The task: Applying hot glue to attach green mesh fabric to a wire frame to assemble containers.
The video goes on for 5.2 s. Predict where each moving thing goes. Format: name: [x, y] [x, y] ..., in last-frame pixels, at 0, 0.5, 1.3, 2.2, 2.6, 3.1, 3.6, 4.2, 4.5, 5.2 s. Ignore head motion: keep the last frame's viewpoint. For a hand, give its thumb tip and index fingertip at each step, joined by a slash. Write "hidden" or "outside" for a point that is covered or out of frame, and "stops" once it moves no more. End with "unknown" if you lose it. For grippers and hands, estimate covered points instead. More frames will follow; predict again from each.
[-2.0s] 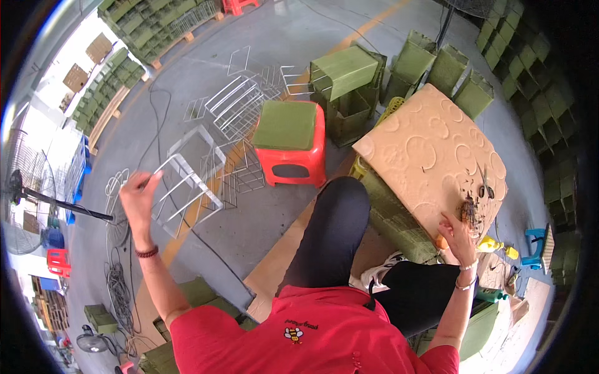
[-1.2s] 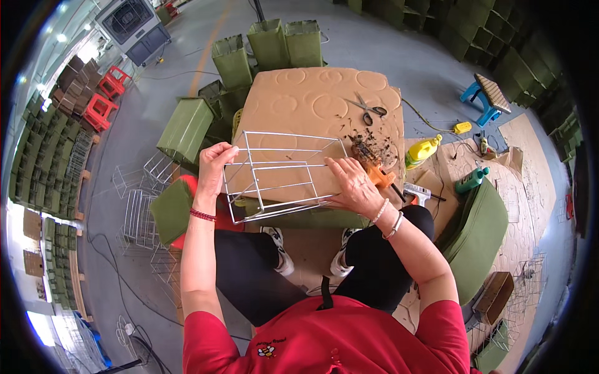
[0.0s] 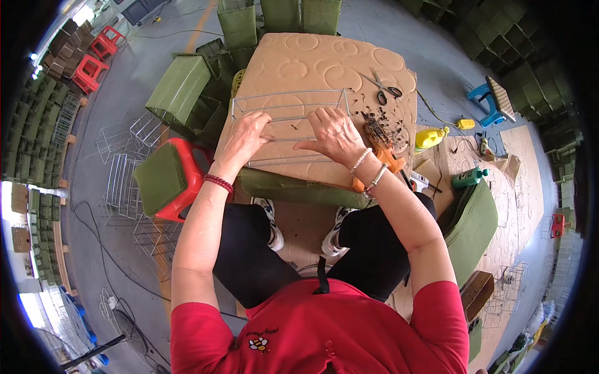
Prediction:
rectangular metal wire frame: [291, 126] [290, 127] [291, 126] [294, 121] [282, 126] [322, 109] [383, 113] [491, 251] [463, 271] [462, 260]
left hand: [270, 142]/[270, 116] [231, 120]/[229, 115] [238, 109]/[244, 116] [238, 114]/[237, 125] [218, 123]/[219, 120] [245, 114]/[244, 91] [303, 92]/[301, 68] [324, 98]/[324, 90] [342, 113]/[340, 107] [276, 118]/[270, 112]
right hand: [297, 147]/[316, 121] [305, 143]/[312, 116] [274, 167]/[279, 157] [343, 124]/[343, 128] [326, 111]/[312, 130] [373, 97]/[354, 113] [436, 105]/[416, 114] [501, 271]/[490, 268] [474, 291]/[465, 287] [477, 278]/[470, 276]

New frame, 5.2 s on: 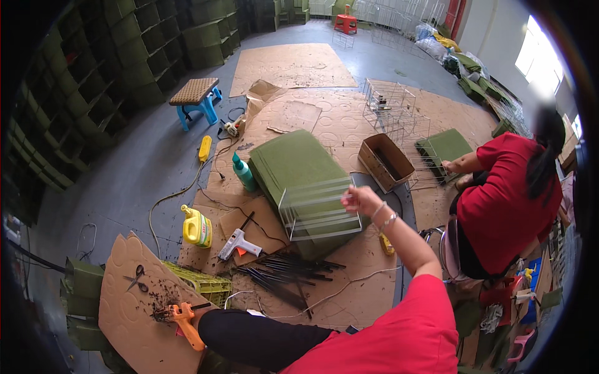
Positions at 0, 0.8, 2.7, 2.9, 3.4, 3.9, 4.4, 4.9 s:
rectangular metal wire frame: [320, 209] [308, 209] hidden hidden hidden hidden hidden hidden
right hand: [349, 185]/[344, 195] [340, 193]/[335, 207] [180, 301]/[185, 301] [180, 318]/[184, 318] [186, 262]/[192, 260] [186, 262]/[192, 259] [184, 297]/[186, 295] [183, 332]/[180, 329]

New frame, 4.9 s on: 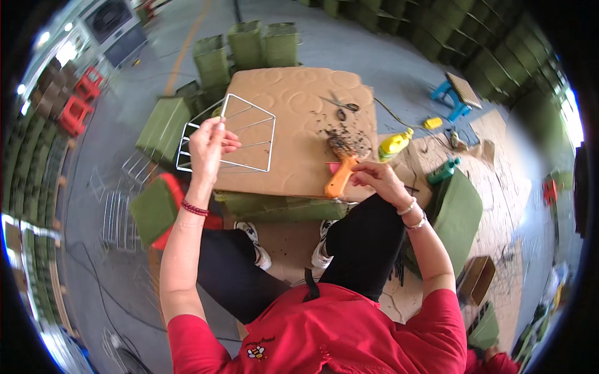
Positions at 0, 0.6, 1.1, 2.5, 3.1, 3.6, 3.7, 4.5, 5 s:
rectangular metal wire frame: [229, 137] [260, 151] [270, 149] [271, 150] [275, 148] [278, 152] [276, 151] [273, 151] [273, 146]
left hand: [226, 123]/[230, 119] [211, 128]/[207, 127] [235, 148]/[226, 129] [250, 166]/[248, 140] [258, 165]/[256, 142] [252, 176]/[239, 130] [249, 176]/[236, 130] [230, 182]/[231, 154] [229, 167]/[227, 141]
right hand: [360, 175]/[355, 171] [291, 148]/[304, 124] [255, 179]/[264, 139] [260, 167]/[264, 147] [275, 159]/[278, 149] [275, 157]/[278, 148] [275, 156]/[278, 147] [269, 162]/[276, 143] [257, 160]/[273, 134]

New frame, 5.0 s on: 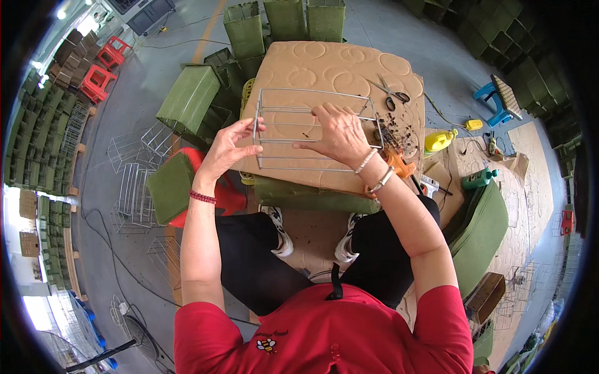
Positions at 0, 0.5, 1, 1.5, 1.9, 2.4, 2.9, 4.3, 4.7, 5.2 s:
rectangular metal wire frame: [316, 131] [303, 122] [308, 135] [287, 114] [302, 126] [298, 122] [301, 125] [297, 124] [301, 126] [303, 128]
left hand: [262, 151]/[262, 120] [303, 158]/[292, 112] [333, 147]/[308, 115] [238, 92]/[240, 90] [239, 106]/[250, 118] [294, 158]/[274, 116] [287, 146]/[275, 116] [302, 142]/[296, 109] [291, 148]/[284, 108] [251, 161]/[232, 114]
right hand: [297, 146]/[317, 117] [305, 144]/[320, 107] [310, 164]/[331, 112] [303, 167]/[302, 139] [289, 141]/[297, 129] [284, 134]/[300, 119] [301, 128]/[309, 103] [305, 140]/[320, 114] [306, 142]/[321, 117] [307, 145]/[325, 121]

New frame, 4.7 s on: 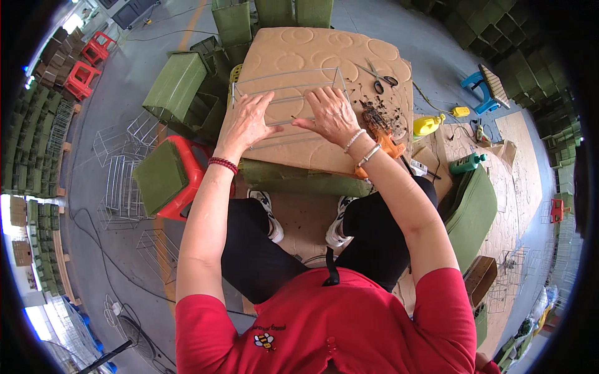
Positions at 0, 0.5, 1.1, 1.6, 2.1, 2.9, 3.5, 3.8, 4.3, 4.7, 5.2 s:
left hand: [280, 130]/[272, 91] [240, 144]/[220, 98] [240, 109]/[234, 95] [247, 119]/[239, 97] [242, 96]/[243, 103] [239, 98]/[249, 108] [241, 98]/[248, 108] [243, 98]/[244, 107] [242, 118]/[243, 113] stops
right hand: [296, 123]/[310, 99] [297, 127]/[314, 102] [296, 115]/[308, 82] [281, 120]/[286, 83] [286, 137]/[290, 100] [284, 129]/[299, 103] [282, 130]/[296, 102] [278, 131]/[294, 103] [276, 130]/[295, 102] [290, 140]/[304, 95] [304, 123]/[308, 95]

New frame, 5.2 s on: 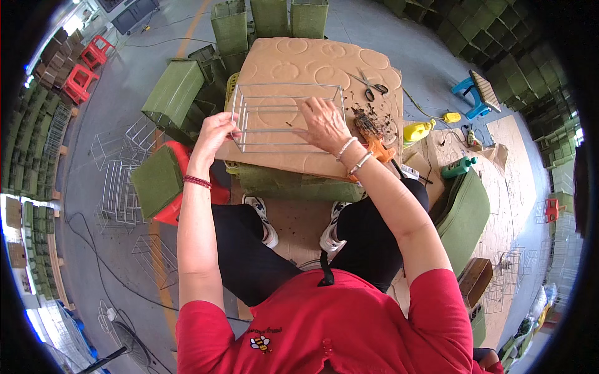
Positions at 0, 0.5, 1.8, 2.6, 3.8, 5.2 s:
green mesh fabric sheet: [465, 220] [465, 220] [465, 220] [473, 245] [489, 234] [526, 213]
left hand: [236, 121]/[239, 116] [188, 136]/[186, 133] [187, 115]/[184, 112] [198, 119]/[197, 116] [188, 105]/[187, 100] [472, 186]/[462, 152]
right hand: [298, 128]/[302, 102] [299, 134]/[299, 101] [429, 240]/[435, 247] [483, 254]/[482, 252] [531, 214]/[532, 210] [571, 186]/[574, 175]

